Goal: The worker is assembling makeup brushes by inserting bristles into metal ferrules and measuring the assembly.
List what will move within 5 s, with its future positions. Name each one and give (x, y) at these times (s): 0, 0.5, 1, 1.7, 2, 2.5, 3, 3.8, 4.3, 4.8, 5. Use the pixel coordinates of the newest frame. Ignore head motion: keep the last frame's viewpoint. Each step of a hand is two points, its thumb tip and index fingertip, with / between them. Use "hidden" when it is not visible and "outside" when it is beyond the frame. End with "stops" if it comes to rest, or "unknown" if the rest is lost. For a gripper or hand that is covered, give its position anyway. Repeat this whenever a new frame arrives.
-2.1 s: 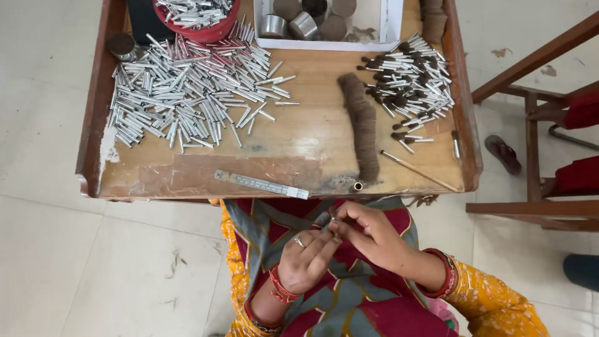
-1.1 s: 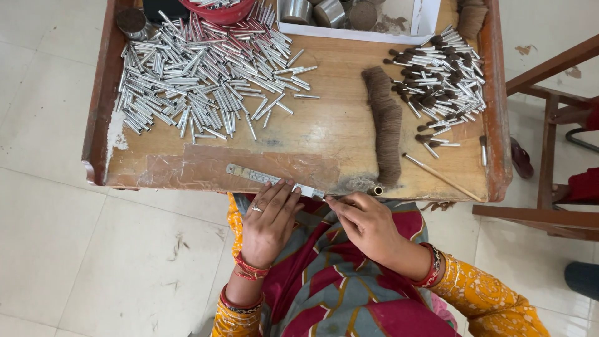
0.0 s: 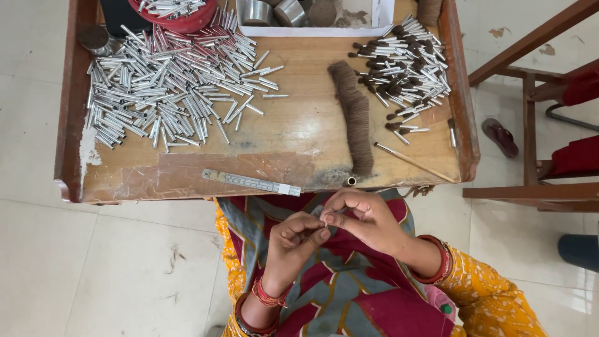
metal ferrule with brown bristles: (326, 224) (334, 232) (325, 226) (305, 200) (304, 198) (310, 198) hidden hidden hidden hidden hidden
tuft of brown bristles: hidden hidden hidden hidden hidden hidden hidden hidden (370, 171) (364, 181) (365, 184)
left hand: (327, 234)/(326, 227) (334, 240)/(331, 232) (328, 235)/(325, 227) (271, 193)/(267, 180) (272, 193)/(268, 181) (272, 193)/(268, 180) (359, 162)/(360, 152) (364, 164)/(362, 153) (365, 169)/(362, 158) (367, 158)/(359, 149) (340, 171)/(331, 162)
right hand: (329, 219)/(327, 218) (336, 224)/(338, 224) (333, 226)/(329, 210) (320, 213)/(313, 199) (318, 210)/(311, 197) (323, 209)/(318, 197) (397, 183)/(383, 170) (382, 186)/(375, 170) (378, 184)/(376, 178) (376, 193)/(370, 178) (382, 199)/(371, 179)

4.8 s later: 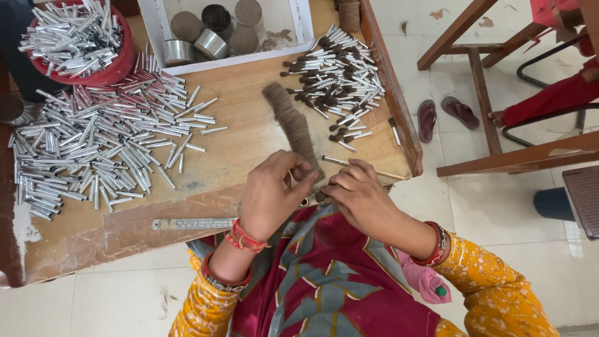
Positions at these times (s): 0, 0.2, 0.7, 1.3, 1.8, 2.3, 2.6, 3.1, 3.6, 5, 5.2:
small brass shaping mould: (304, 202) (304, 202) (304, 202) (304, 202) (304, 202) (313, 198) (313, 199) (313, 204) (310, 213) (308, 199) (310, 200)
tuft of brown bristles: (319, 196) (321, 198) (318, 219) (309, 232) (319, 232) (316, 196) (314, 198) (313, 203) (310, 211) hidden hidden
left hand: (313, 176)/(303, 169) (288, 195)/(277, 189) (316, 232)/(312, 221) (305, 236)/(307, 235) (309, 233)/(313, 233) (309, 205)/(305, 191) (308, 205)/(306, 191) (309, 213)/(305, 199) (312, 221)/(296, 190) (229, 180)/(223, 180) (293, 214)/(282, 207)
right hand: (334, 204)/(324, 192) (340, 209)/(325, 192) (336, 231)/(326, 217) (319, 240)/(309, 222) (330, 231)/(323, 223) (332, 196)/(325, 192) (326, 199)/(319, 193) (321, 216)/(313, 192) (322, 229)/(308, 205) (311, 208)/(305, 195) (318, 206)/(310, 193)

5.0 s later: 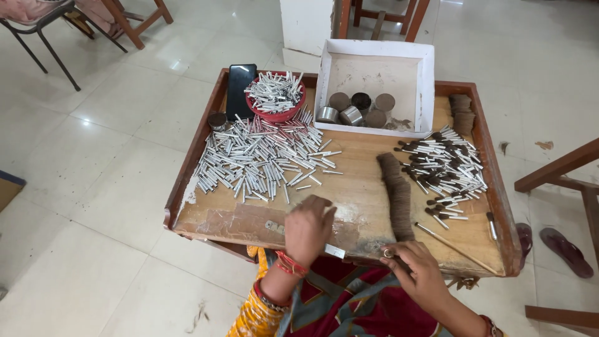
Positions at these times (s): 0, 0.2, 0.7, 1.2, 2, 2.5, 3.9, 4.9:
tuft of brown bristles: hidden hidden hidden hidden (390, 251) (391, 253) (384, 291) (389, 282)
left hand: (332, 210)/(327, 209) (377, 254)/(369, 246) (399, 265)/(384, 248) (398, 263)/(385, 251) (383, 259)/(382, 248) (386, 261)/(383, 249) (377, 288)/(379, 287) (315, 231)/(316, 226)
right hand: (387, 263)/(385, 249) (394, 263)/(390, 249) (402, 268)/(397, 250) (402, 267)/(398, 250) (393, 262)/(390, 242) (391, 255)/(389, 250) (390, 308)/(389, 279) (401, 292)/(395, 280)

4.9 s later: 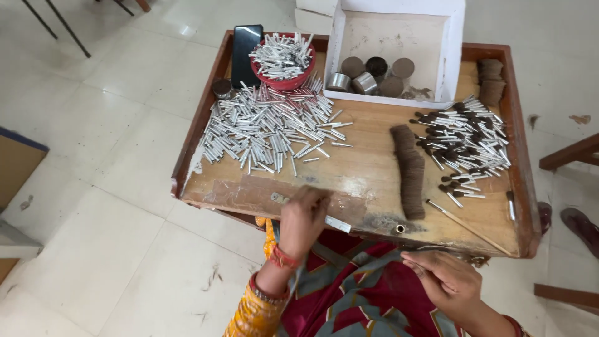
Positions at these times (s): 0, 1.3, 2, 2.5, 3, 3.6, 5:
tuft of brown bristles: (402, 255) (399, 254) (397, 258) (390, 257) hidden hidden hidden
silver metal ferrule: (311, 160) (382, 248) (391, 257) (386, 256) stops
left hand: (328, 201)/(330, 196) (372, 240)/(373, 235) (384, 249)/(383, 248) (377, 249)/(375, 246) (372, 247)/(370, 244) (376, 250)/(373, 250) (379, 256)/(374, 249)
right hand: (414, 265)/(408, 253) (415, 259)/(412, 250) (409, 263)/(409, 252) (400, 263)/(399, 253) (395, 260)/(390, 246) (393, 263)/(389, 246) (396, 269)/(391, 248)

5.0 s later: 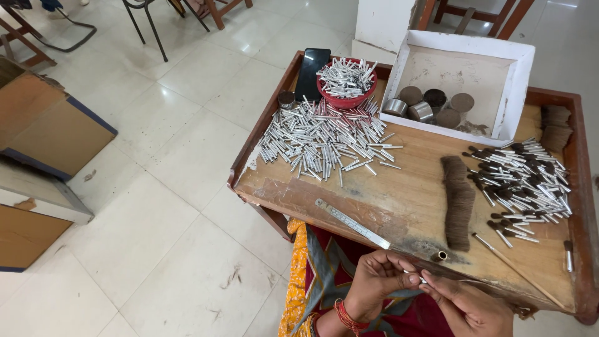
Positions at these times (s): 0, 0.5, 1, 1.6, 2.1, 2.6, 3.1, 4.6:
silver metal ferrule: (417, 277) (421, 280) (422, 277) (416, 275) (421, 276) (404, 257) (390, 245) (419, 266)
thin wooden stick with metal tip: (518, 271) (518, 271) (518, 271) (518, 271) (518, 271) (507, 267) (466, 292) (514, 258)
left hand: (413, 276)/(410, 269) (413, 273)/(410, 272) (411, 274)/(409, 271) (408, 271)/(407, 268) (414, 281)/(417, 269) (400, 257)/(398, 254) (388, 248)/(388, 244) (415, 277)/(415, 266)
right hand: (429, 293)/(427, 270) (433, 295)/(429, 272) (428, 295)/(437, 268) (418, 298)/(433, 269) (432, 291)/(437, 280) (505, 271)/(511, 252) (462, 293)/(451, 271) (428, 270)/(427, 258)

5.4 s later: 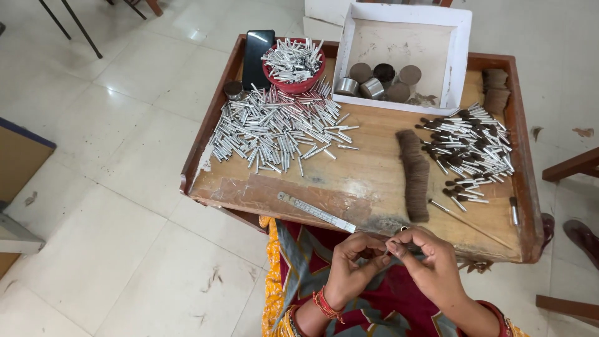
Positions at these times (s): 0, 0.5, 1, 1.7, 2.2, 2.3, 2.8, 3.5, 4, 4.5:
silver metal ferrule: (387, 252) (382, 248) (384, 245) (362, 235) (361, 236) (362, 235) (359, 242) (365, 246) (370, 257) (375, 261)
left hand: (388, 260)/(384, 250) (384, 262)/(371, 248) (374, 292)/(376, 284) (336, 239)/(337, 220) (337, 238)/(339, 220) (337, 238)/(340, 220) (359, 251)/(352, 241) (361, 257)/(361, 249) (369, 268)/(369, 260) (376, 270)/(372, 264)
right hand: (392, 246)/(393, 246) (386, 257)/(386, 252) (395, 253)/(392, 248) (373, 251)/(369, 235) (372, 251)/(366, 237) (372, 251)/(366, 237) (372, 252)/(371, 242) (390, 248)/(383, 241) (377, 253)/(372, 250) (379, 254)/(377, 254)

